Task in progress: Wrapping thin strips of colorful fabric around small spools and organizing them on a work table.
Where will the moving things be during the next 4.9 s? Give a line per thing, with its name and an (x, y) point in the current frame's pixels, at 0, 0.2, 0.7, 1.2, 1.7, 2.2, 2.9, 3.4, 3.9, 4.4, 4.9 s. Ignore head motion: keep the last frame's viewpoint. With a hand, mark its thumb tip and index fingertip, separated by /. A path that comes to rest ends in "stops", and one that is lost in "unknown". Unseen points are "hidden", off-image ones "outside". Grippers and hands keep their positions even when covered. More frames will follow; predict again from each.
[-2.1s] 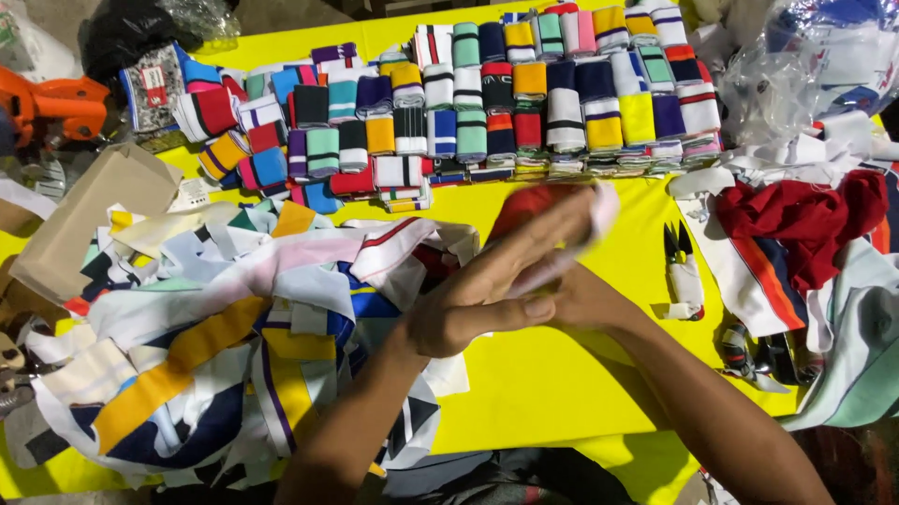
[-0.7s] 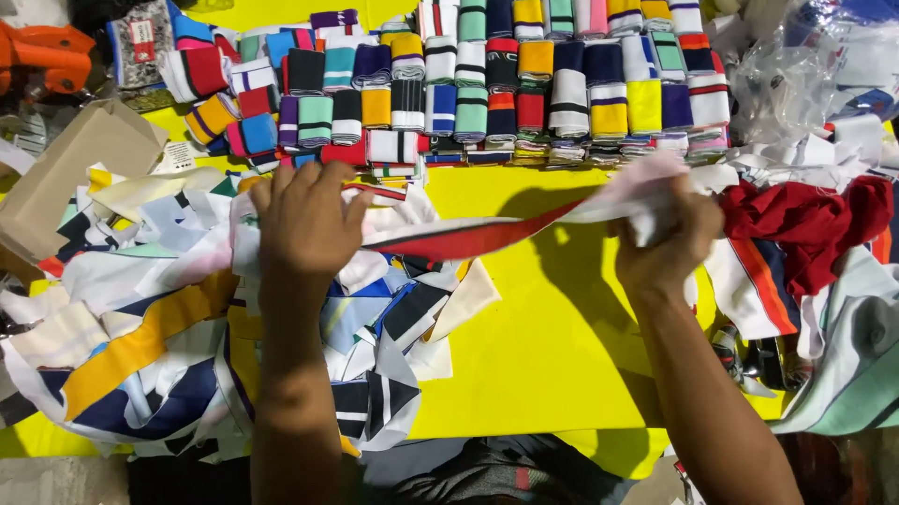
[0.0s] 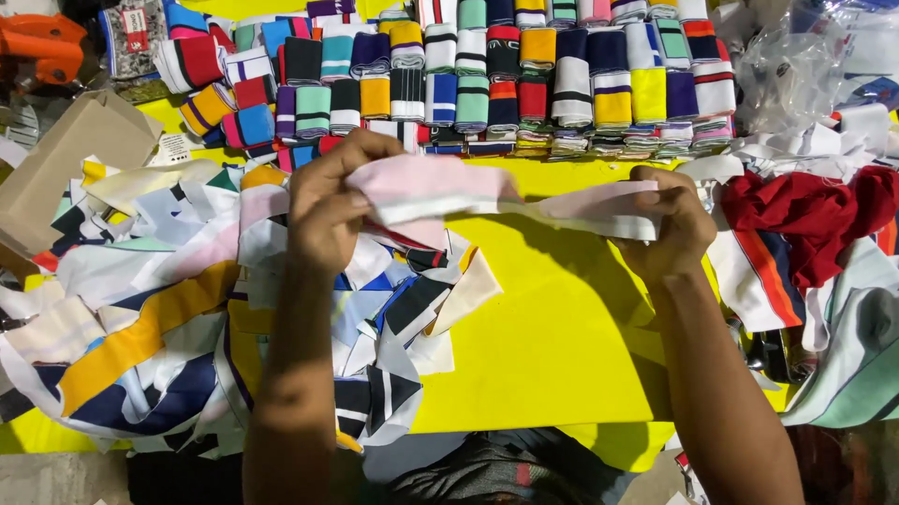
red, black and white fabric strip with pale pink side: (513, 205) (533, 217) (539, 208) (552, 195) (562, 223) (533, 247) (531, 242) (532, 244) (527, 240) (525, 238) (521, 234)
left hand: (371, 204)/(381, 202) (430, 224)/(446, 233) (517, 241)/(539, 194) (502, 223)/(513, 230) (539, 285)/(537, 303) (525, 257)/(534, 202) (512, 245)/(514, 245) (515, 233)/(534, 227) (519, 230)/(534, 209) (520, 219)/(501, 262) (520, 222)/(522, 210)
right hand: (626, 223)/(609, 218) (636, 216)/(634, 216) (557, 217)/(560, 205) (616, 194)/(616, 178) (601, 207)/(592, 174) (537, 230)/(523, 226) (526, 237)/(523, 212) (540, 228)/(529, 218) (549, 231)/(522, 214) (535, 226)/(523, 200) (547, 208)/(537, 231)

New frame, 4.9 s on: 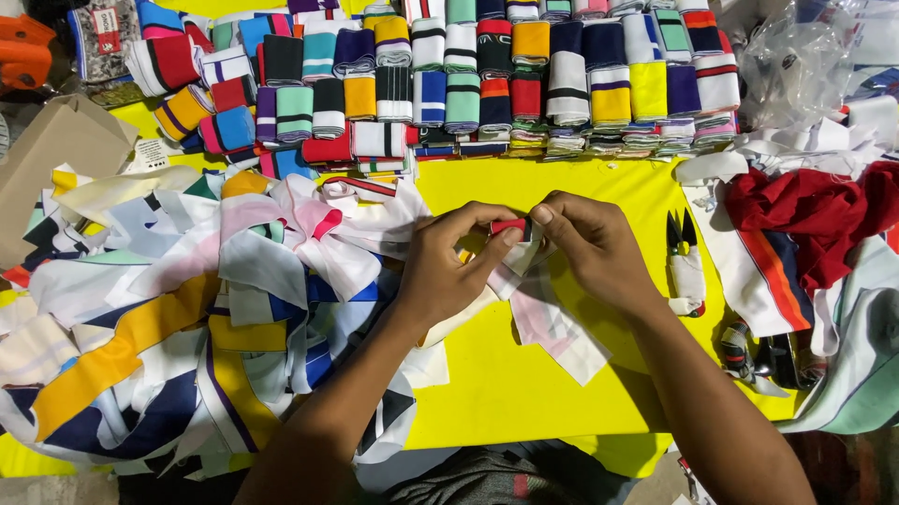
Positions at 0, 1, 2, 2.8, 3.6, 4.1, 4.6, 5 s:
left hand: (512, 231)/(515, 217) (505, 218)/(511, 212) (492, 223)/(507, 218) (501, 227)/(498, 188) (486, 210)/(494, 215) (499, 215)/(495, 206) (502, 222)/(500, 209) (494, 223)/(503, 206)
right hand: (542, 215)/(532, 239) (526, 228)/(521, 203) (547, 219)/(534, 208) (533, 223)/(527, 205) (520, 234)/(512, 212) (520, 234)/(512, 204) (529, 226)/(523, 210) (540, 221)/(532, 205)

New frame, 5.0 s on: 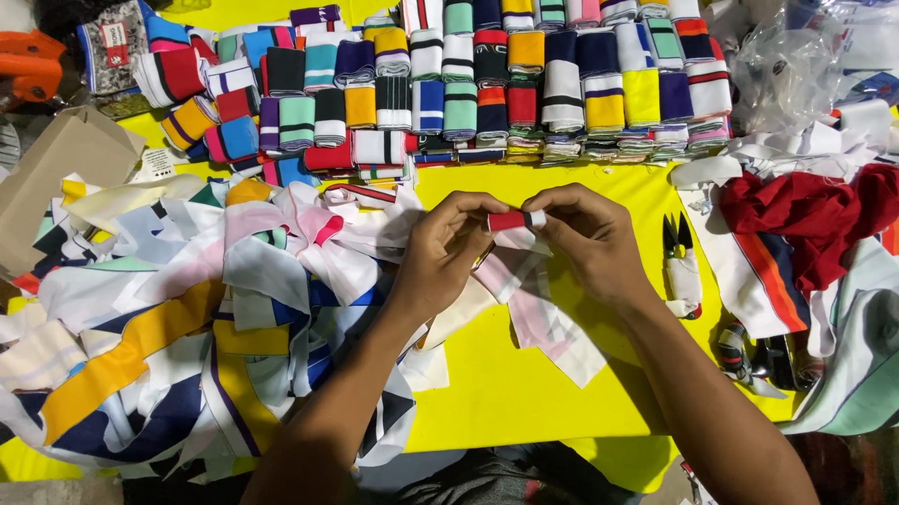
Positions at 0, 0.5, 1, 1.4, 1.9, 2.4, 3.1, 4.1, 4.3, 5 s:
right hand: (537, 224)/(529, 209) (531, 226)/(521, 212) (521, 230)/(521, 196) (524, 225)/(517, 214) (529, 234)/(518, 214) (545, 228)/(521, 213) (524, 236)/(514, 221) (536, 234)/(527, 214) (545, 232)/(530, 216) (520, 230)/(514, 205)

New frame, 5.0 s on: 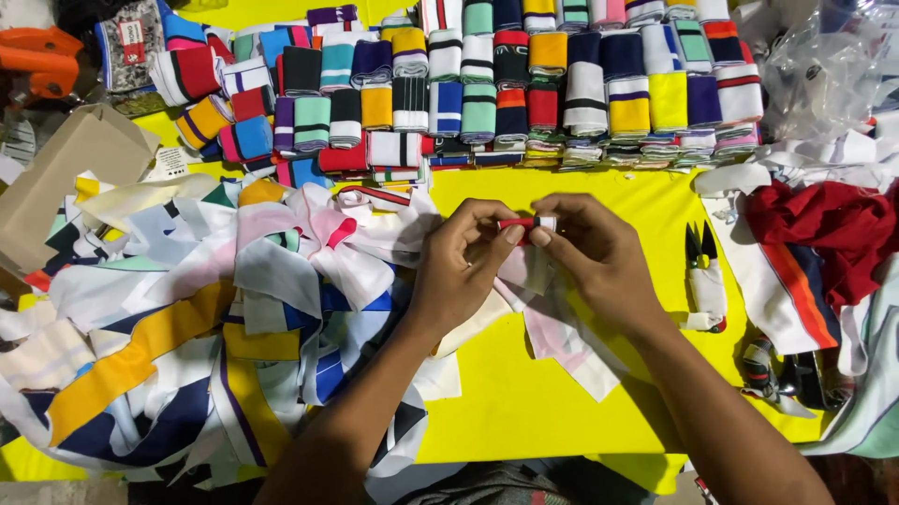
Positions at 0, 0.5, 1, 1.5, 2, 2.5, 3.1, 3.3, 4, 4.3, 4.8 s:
right hand: (539, 235)/(533, 209) (536, 238)/(528, 222) (542, 234)/(533, 213) (561, 232)/(540, 208) (541, 234)/(532, 223) (542, 232)/(533, 226) (542, 236)/(533, 222) (541, 241)/(533, 221) (548, 230)/(530, 213) (534, 243)/(522, 229) (536, 236)/(529, 221)

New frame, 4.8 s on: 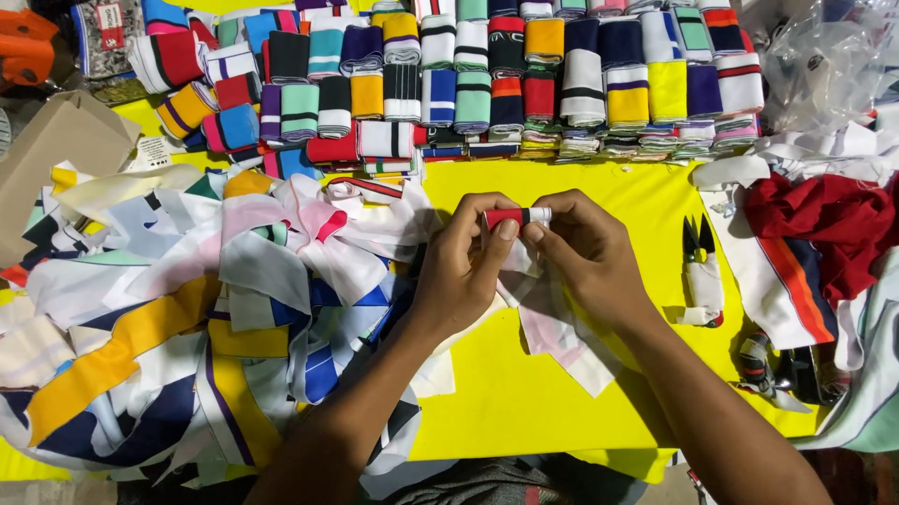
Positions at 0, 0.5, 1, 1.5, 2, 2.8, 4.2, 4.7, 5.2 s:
left hand: (508, 230)/(510, 210) (494, 217)/(505, 205) (504, 222)/(509, 207) (503, 219)/(508, 206) (504, 222)/(509, 203) (503, 219)/(498, 185) (512, 227)/(510, 215) (512, 230)/(510, 208) (496, 218)/(508, 201)
right hand: (532, 229)/(525, 214) (527, 229)/(507, 198) (535, 226)/(531, 214) (538, 224)/(533, 208) (541, 218)/(536, 202) (535, 219)/(529, 183) (544, 217)/(533, 210) (538, 226)/(531, 207) (561, 232)/(537, 208)

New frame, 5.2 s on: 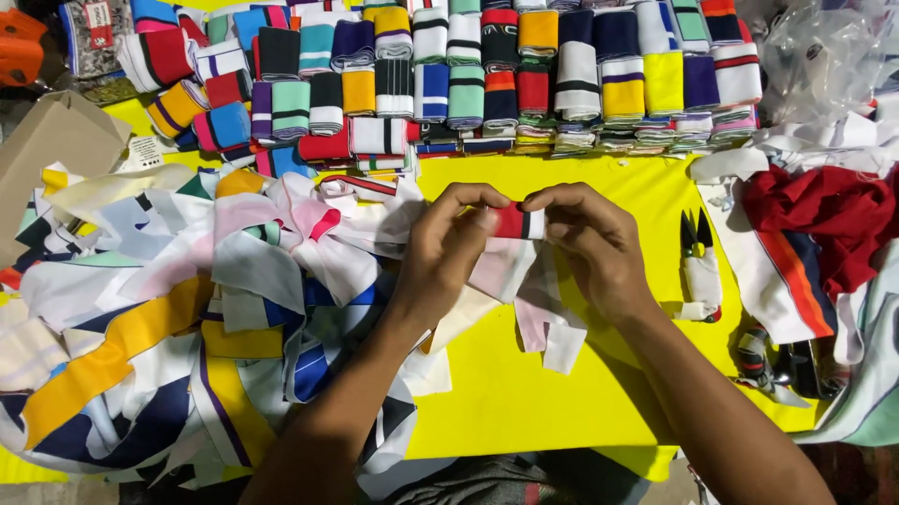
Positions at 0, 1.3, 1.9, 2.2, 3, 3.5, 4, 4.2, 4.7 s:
left hand: (490, 216)/(503, 198) (496, 222)/(504, 201) (507, 224)/(509, 196) (498, 218)/(503, 209) (504, 223)/(510, 212) (504, 218)/(507, 221) (504, 224)/(508, 211) stops
right hand: (557, 229)/(532, 205) (531, 223)/(525, 200) (533, 219)/(523, 192) (526, 223)/(519, 204) (528, 224)/(517, 210) (529, 222)/(520, 219) (534, 221)/(523, 219) (530, 223)/(520, 214) (529, 219)/(520, 208)

